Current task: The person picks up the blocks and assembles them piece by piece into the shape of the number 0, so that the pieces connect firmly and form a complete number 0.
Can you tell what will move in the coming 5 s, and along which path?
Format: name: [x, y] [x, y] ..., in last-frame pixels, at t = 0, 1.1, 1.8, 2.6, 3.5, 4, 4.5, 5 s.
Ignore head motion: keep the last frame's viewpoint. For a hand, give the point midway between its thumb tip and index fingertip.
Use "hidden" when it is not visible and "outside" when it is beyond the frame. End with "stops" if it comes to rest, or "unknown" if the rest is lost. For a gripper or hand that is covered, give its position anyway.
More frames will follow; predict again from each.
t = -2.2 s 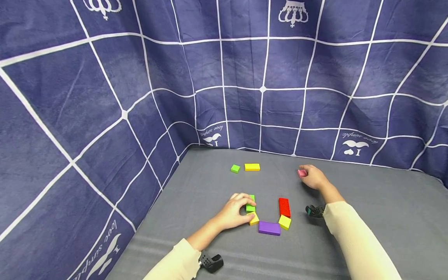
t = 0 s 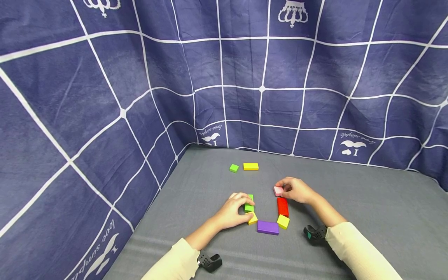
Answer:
small green cube block: [234, 168] [234, 168] [234, 168] [234, 168] [235, 168] [236, 168] [237, 168] [246, 176]
right hand: [278, 193] [281, 195] [285, 200] stops

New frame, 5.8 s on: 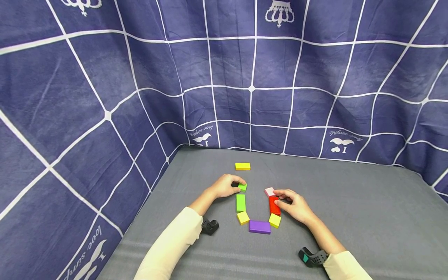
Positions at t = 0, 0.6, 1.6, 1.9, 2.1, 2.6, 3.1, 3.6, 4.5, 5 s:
long yellow rectangular block: [243, 166] [243, 166] [243, 166] [243, 166] [243, 166] [243, 166] [243, 166] [242, 167] [243, 170] [251, 173]
right hand: [274, 200] [274, 200] [274, 200] [274, 200] [274, 200] [270, 184] [247, 168] [239, 169] [242, 173] [251, 174]

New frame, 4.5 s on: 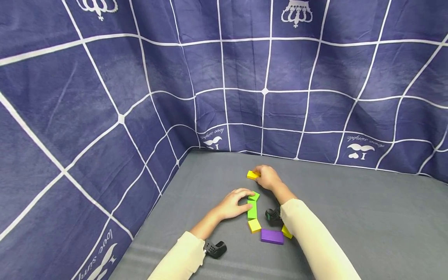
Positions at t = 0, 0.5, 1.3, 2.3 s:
long yellow rectangular block: [254, 175] [263, 178] [268, 191] [268, 193]
right hand: [253, 177] [263, 180] [267, 193] [267, 196]

